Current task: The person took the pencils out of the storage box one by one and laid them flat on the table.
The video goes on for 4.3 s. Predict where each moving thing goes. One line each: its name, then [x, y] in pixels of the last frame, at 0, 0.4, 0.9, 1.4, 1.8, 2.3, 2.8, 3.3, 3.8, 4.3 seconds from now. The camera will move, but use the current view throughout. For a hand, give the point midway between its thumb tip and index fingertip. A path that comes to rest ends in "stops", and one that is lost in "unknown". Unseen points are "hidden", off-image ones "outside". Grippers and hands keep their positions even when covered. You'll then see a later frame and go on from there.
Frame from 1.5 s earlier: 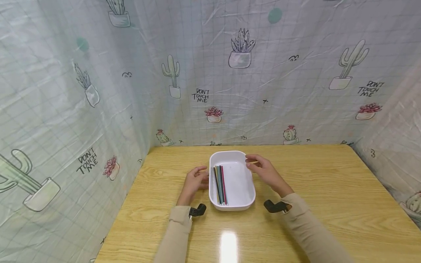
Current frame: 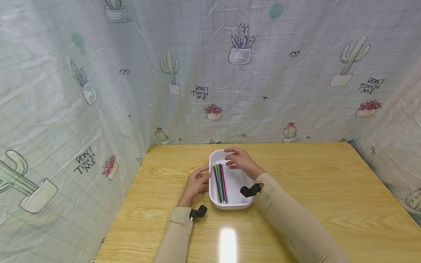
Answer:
right hand: [223, 154] [223, 156] [222, 159] [222, 163] [222, 165] [222, 167] [220, 166] [221, 165] [221, 164] [222, 161]

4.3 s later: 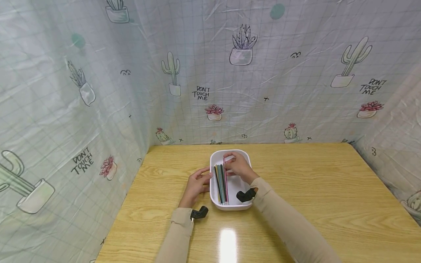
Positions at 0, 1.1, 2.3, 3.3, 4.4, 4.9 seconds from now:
red pencil: [226, 180] [235, 169] [257, 163] [266, 174] stops
right hand: [222, 162] [232, 148] [255, 141] [264, 155] [262, 158] [263, 160]

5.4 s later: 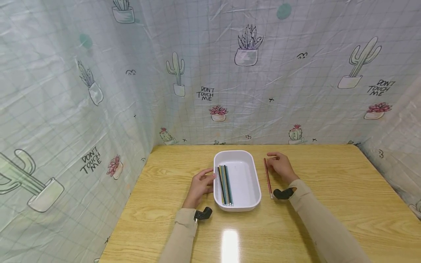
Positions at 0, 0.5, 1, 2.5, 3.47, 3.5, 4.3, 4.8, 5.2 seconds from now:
right hand: [267, 157] [258, 147] [243, 145] [224, 162] [227, 169] stops

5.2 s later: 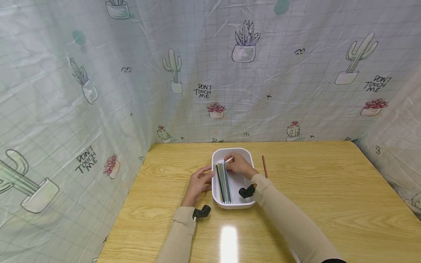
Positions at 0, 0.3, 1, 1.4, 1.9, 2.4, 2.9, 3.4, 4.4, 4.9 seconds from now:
teal pencil: [228, 181] [228, 181] [229, 180] [231, 176] [236, 168] [249, 163] [262, 163] [269, 166] [271, 174] [271, 175]
right hand: [224, 165] [224, 163] [225, 162] [228, 156] [235, 147] [248, 141] [262, 140] [268, 144] [269, 155] [268, 156]

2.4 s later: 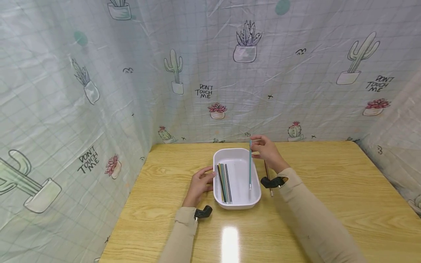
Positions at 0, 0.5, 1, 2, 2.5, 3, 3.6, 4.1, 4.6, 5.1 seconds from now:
teal pencil: [251, 164] [266, 163] [271, 166] [274, 174] stops
right hand: [250, 141] [263, 141] [269, 145] [270, 155] [270, 157] [269, 157] [264, 150] [251, 145] [235, 148] [227, 153]

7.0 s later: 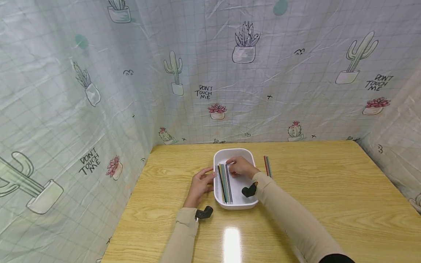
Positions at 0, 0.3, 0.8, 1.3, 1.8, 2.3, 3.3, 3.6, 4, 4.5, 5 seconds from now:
black pencil: [230, 183] [230, 183] [230, 182] [230, 182] [229, 181] [228, 181] [235, 171] [238, 169] [245, 166] [258, 163] [266, 166]
right hand: [227, 168] [227, 168] [227, 168] [226, 166] [225, 165] [225, 164] [233, 151] [236, 149] [243, 146] [257, 143] [265, 145]

